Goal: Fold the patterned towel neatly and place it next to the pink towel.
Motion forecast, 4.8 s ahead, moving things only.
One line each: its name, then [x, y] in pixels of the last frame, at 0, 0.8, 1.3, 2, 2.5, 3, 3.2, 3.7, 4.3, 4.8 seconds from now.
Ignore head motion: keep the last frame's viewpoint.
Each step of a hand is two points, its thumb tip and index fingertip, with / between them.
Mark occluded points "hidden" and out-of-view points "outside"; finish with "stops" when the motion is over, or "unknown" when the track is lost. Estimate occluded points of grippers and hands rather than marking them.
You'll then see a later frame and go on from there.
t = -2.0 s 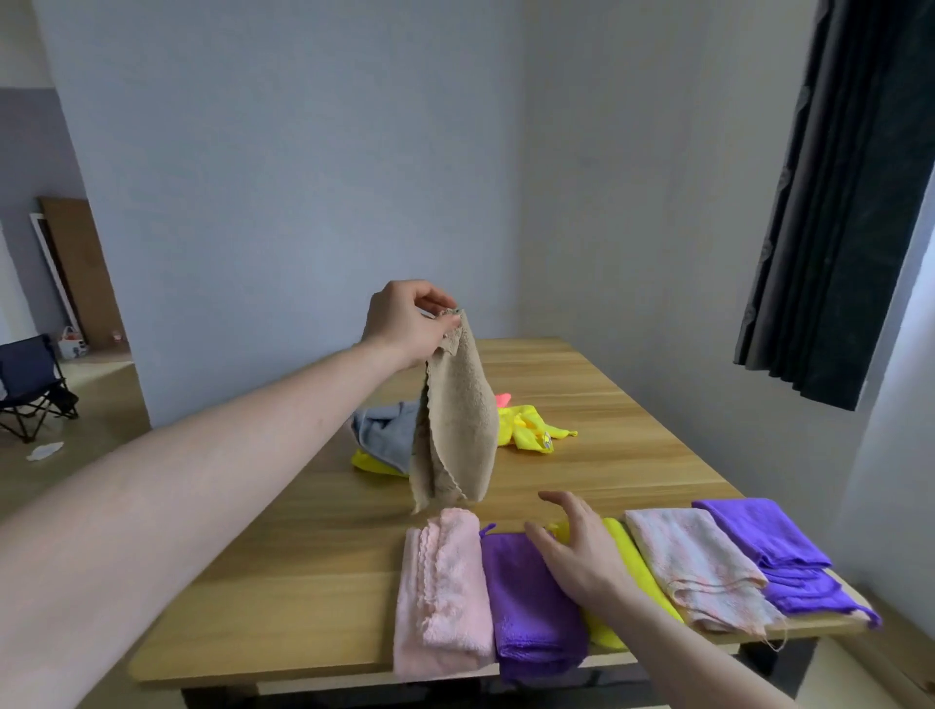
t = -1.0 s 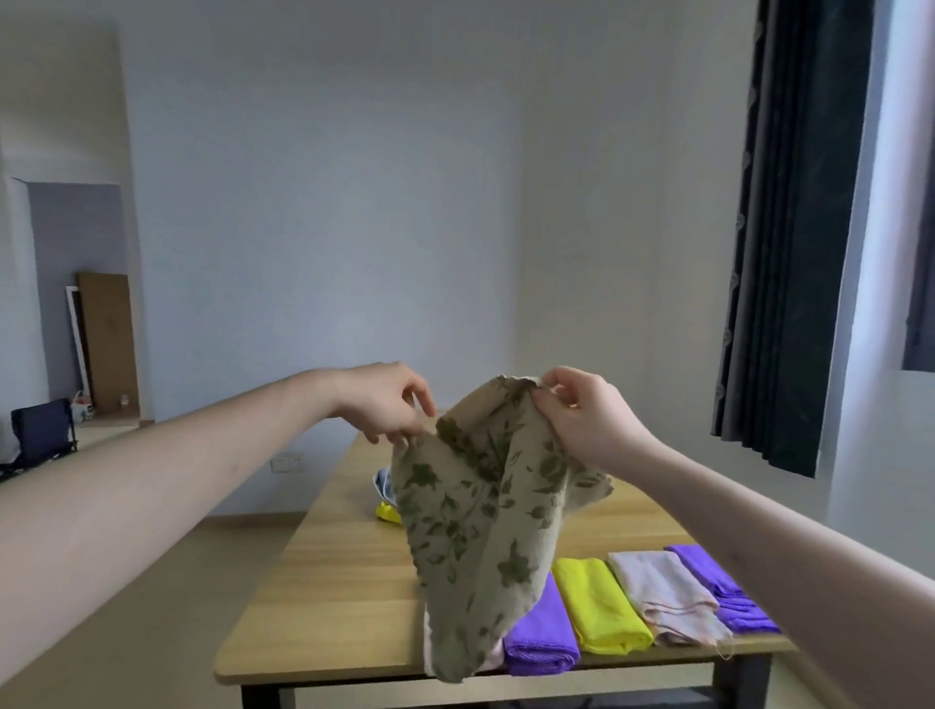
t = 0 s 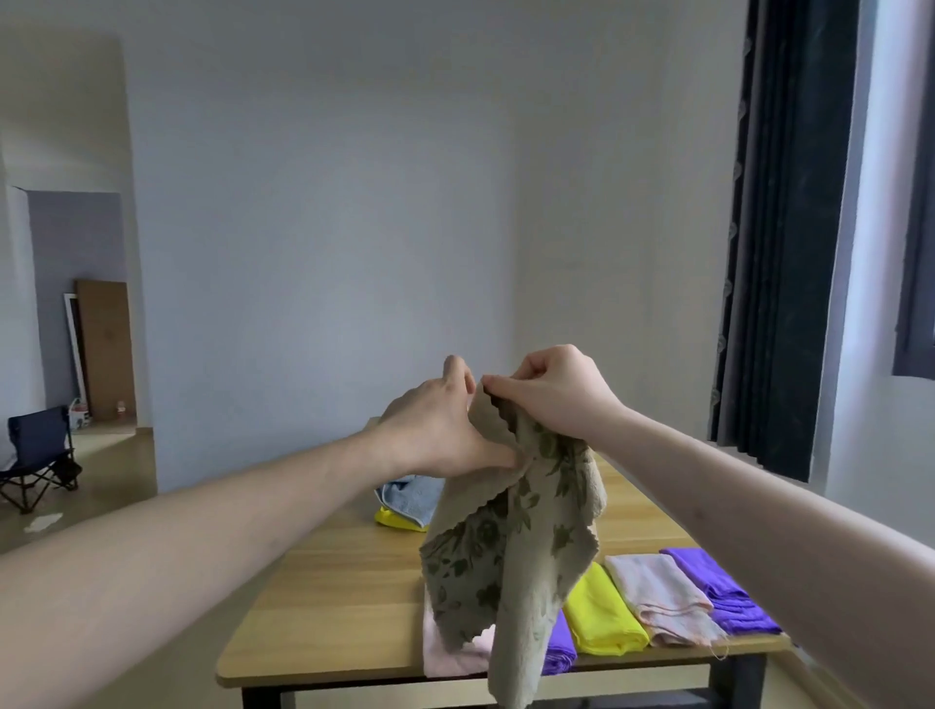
beige floral patterned towel: [519, 526] [466, 530] [423, 483] [518, 641] [509, 612] [505, 623] [505, 625] [506, 626] [507, 587] [528, 545]
left hand: [528, 458]/[474, 394] [389, 399]/[396, 399] [349, 386]/[348, 390] [438, 624]/[418, 627] [434, 561]/[423, 575] [424, 571]/[419, 593] [424, 580]/[420, 595] [443, 596]/[435, 593] [437, 552]/[428, 544] [458, 503]/[455, 504]
right hand: [487, 378]/[514, 399] [510, 447]/[517, 450] [507, 396]/[491, 398] [633, 609]/[629, 612] [603, 553]/[587, 560] [584, 571]/[573, 570] [584, 577]/[576, 572] [570, 581]/[570, 575] [597, 543]/[598, 543] [616, 497]/[614, 492]

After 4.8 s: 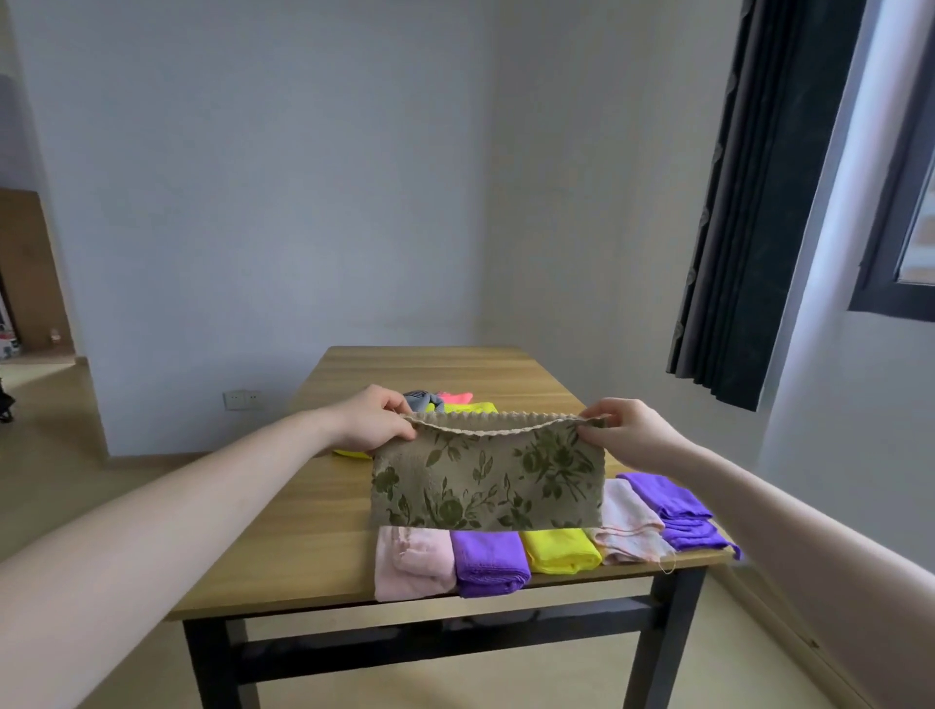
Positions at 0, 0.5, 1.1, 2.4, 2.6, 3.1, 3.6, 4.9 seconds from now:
beige floral patterned towel: [486, 474] [482, 516] [485, 532] [493, 532] [506, 530] [474, 531] [432, 534] [422, 535]
left hand: [413, 432]/[409, 433] [406, 475]/[412, 474] [394, 508]/[398, 503] [509, 587]/[514, 528] [457, 526]/[462, 494] [386, 515]/[387, 538] [383, 523]/[388, 535] [395, 505]/[393, 521]
right hand: [580, 425]/[579, 420] [575, 475]/[571, 469] [592, 507]/[583, 506] [563, 522]/[566, 520] [568, 512]/[565, 504] [522, 465]/[530, 470] [426, 471]/[434, 475] [446, 534]/[466, 545]

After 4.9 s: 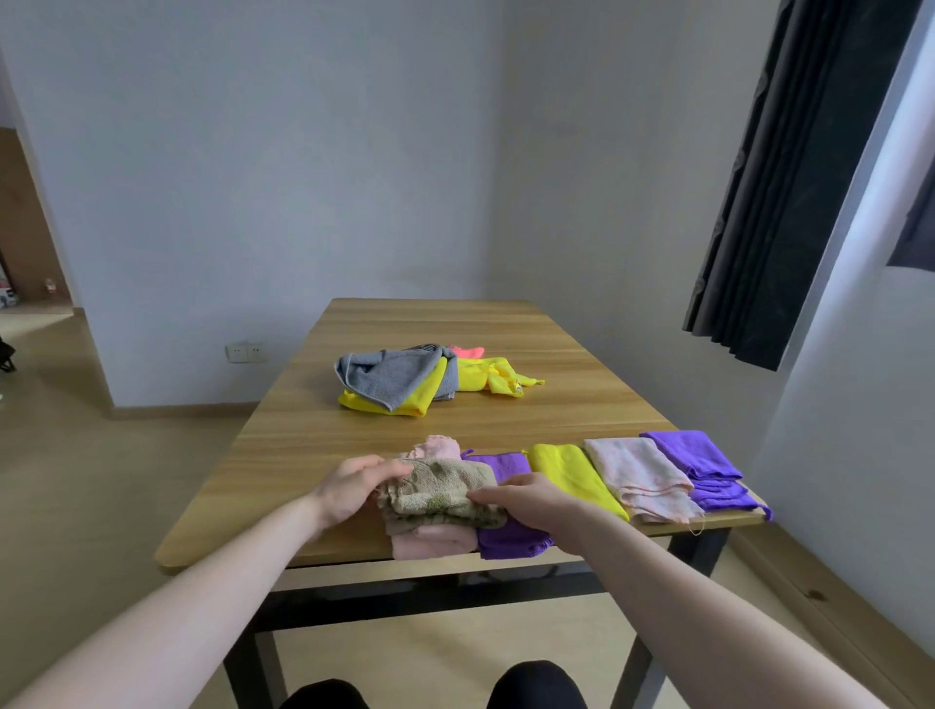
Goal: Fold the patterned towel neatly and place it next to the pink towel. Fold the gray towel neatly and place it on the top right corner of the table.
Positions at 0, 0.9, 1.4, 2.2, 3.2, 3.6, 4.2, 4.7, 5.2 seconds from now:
beige floral patterned towel: [441, 493] [390, 444] [360, 504] [362, 523] [383, 453] stops
gray towel: [392, 373] [392, 373] [392, 373] [392, 373] [392, 373] [415, 351] [421, 296] [443, 235] [490, 236]
yellow towel: [411, 399] [411, 399] [411, 399] [411, 399] [411, 399] [411, 399] [406, 378] [379, 408] [379, 408]
left hand: [415, 463]/[411, 478] [380, 425]/[362, 419] [362, 465]/[332, 432] [408, 450]/[387, 425] [366, 416]/[380, 404] [376, 363]/[384, 346] [399, 250]/[402, 216] [431, 143]/[439, 96] [476, 114]/[487, 85]
right hand: [468, 492]/[488, 504] [497, 450]/[489, 496] [489, 470]/[488, 493] [479, 484]/[489, 476] [473, 463]/[482, 457] [474, 464]/[484, 459] [476, 463]/[485, 457] [481, 413]/[506, 394] [482, 234]/[501, 241]

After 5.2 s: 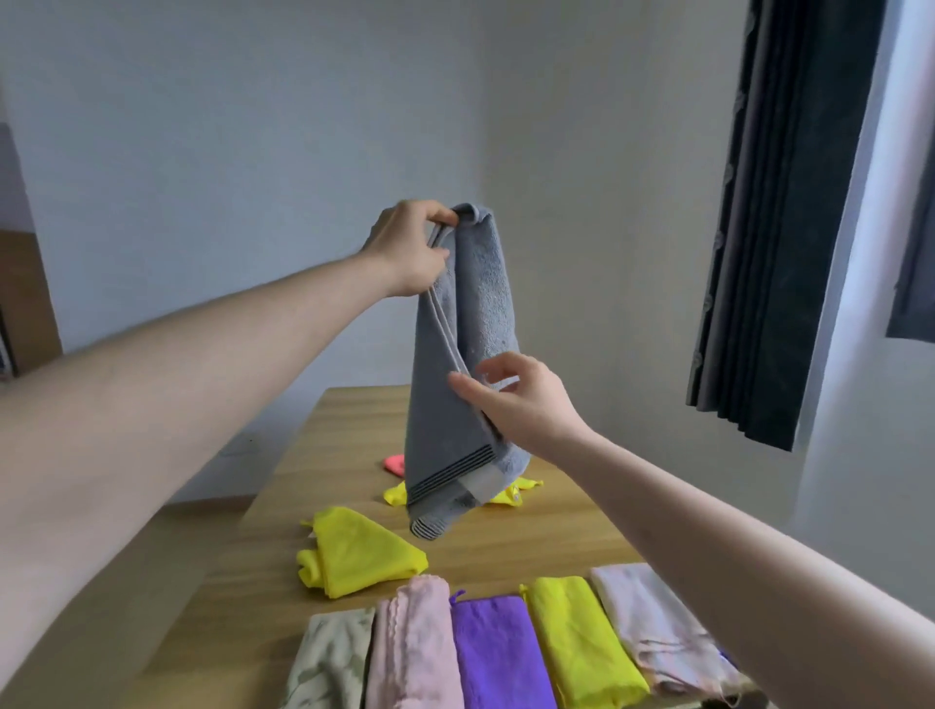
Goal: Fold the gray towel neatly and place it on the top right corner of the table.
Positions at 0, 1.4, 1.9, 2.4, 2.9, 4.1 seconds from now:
gray towel: [465, 365] [515, 461] [492, 451] [491, 460] [487, 425] [492, 473]
left hand: [443, 250]/[454, 221] [510, 344]/[495, 349] [508, 325]/[505, 325] [436, 200]/[422, 223] [508, 208]/[492, 222] [463, 401]/[433, 382]
right hand: [452, 376]/[475, 374] [505, 284]/[505, 305] [518, 292]/[517, 310] [617, 360]/[632, 364] [514, 293]/[514, 284] [545, 371]/[532, 378]

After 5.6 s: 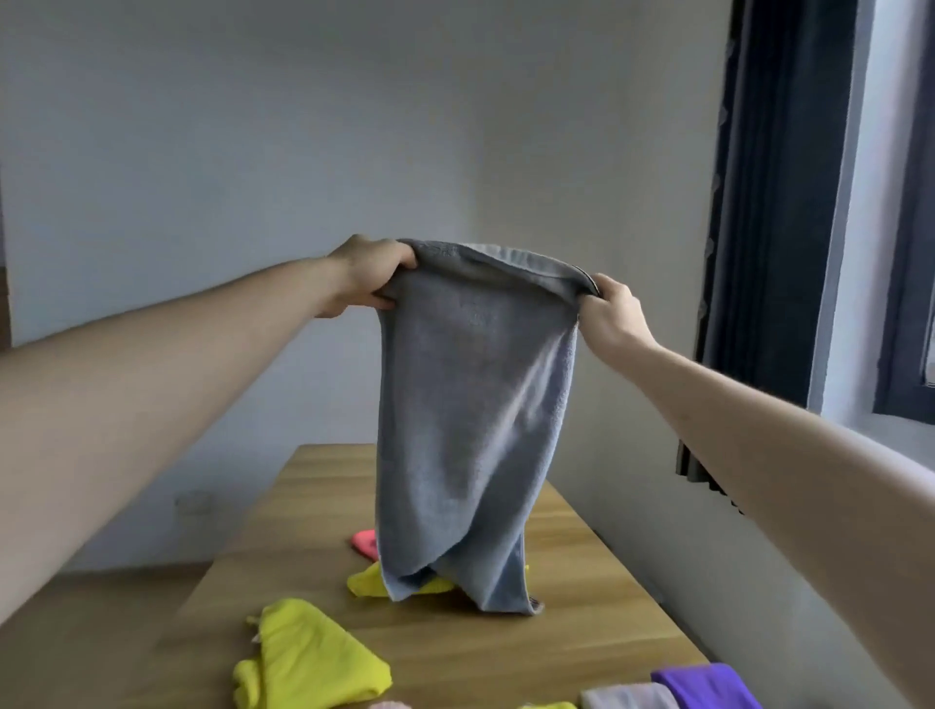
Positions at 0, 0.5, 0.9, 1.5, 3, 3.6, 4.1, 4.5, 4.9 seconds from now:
gray towel: [470, 417] [485, 508] outside outside outside outside stops
left hand: [413, 260]/[414, 263] [389, 348]/[388, 368] [325, 654]/[344, 683] outside [393, 590]/[390, 603] [387, 590]/[385, 601] [392, 590]/[386, 594] [399, 595]/[390, 582] [404, 593]/[396, 590]
right hand: [594, 309]/[571, 307] [614, 341]/[607, 361] [593, 561]/[597, 597] outside [582, 595]/[582, 609] [579, 600]/[579, 608] [572, 593]/[587, 611] [564, 601]/[571, 604] [567, 606]/[576, 604]

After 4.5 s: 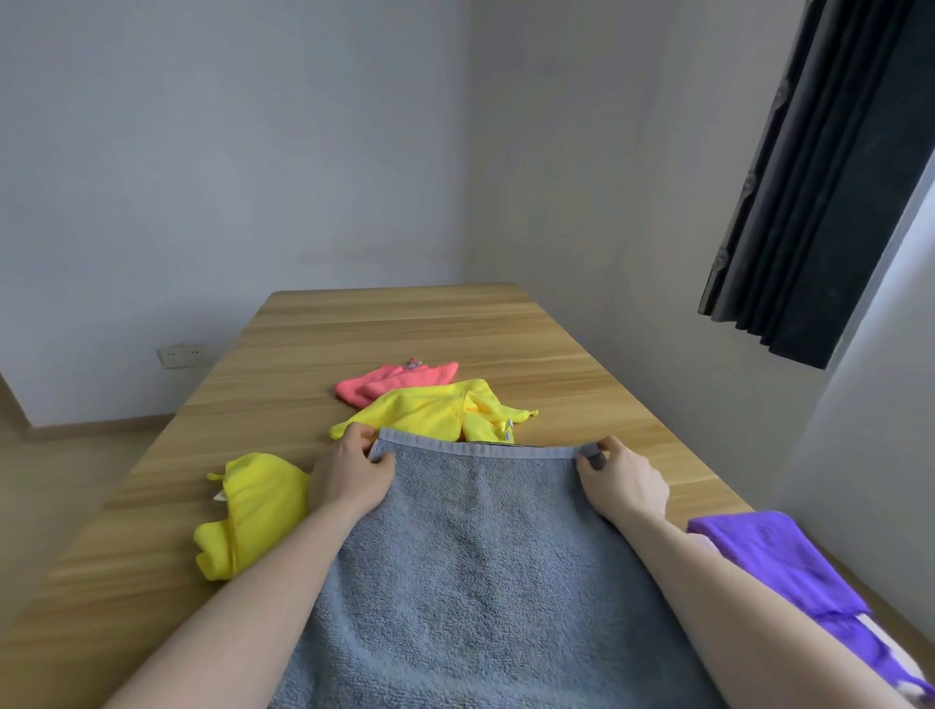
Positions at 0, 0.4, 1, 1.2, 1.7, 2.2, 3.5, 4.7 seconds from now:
gray towel: [486, 580] [489, 582] [490, 576] [493, 564] [498, 637] [503, 699] [521, 636] [446, 648]
left hand: [389, 450]/[378, 436] [395, 448]/[385, 445] [380, 418]/[376, 411] [373, 409]/[367, 401] [300, 513]/[305, 504] outside/[274, 683] [555, 703]/[536, 595] [334, 620]/[334, 564]
right hand: [584, 452]/[593, 455] [588, 457]/[598, 454] [602, 438]/[590, 435] [626, 430]/[610, 423] [713, 540]/[698, 528] outside [663, 631]/[700, 569] [546, 535]/[555, 528]

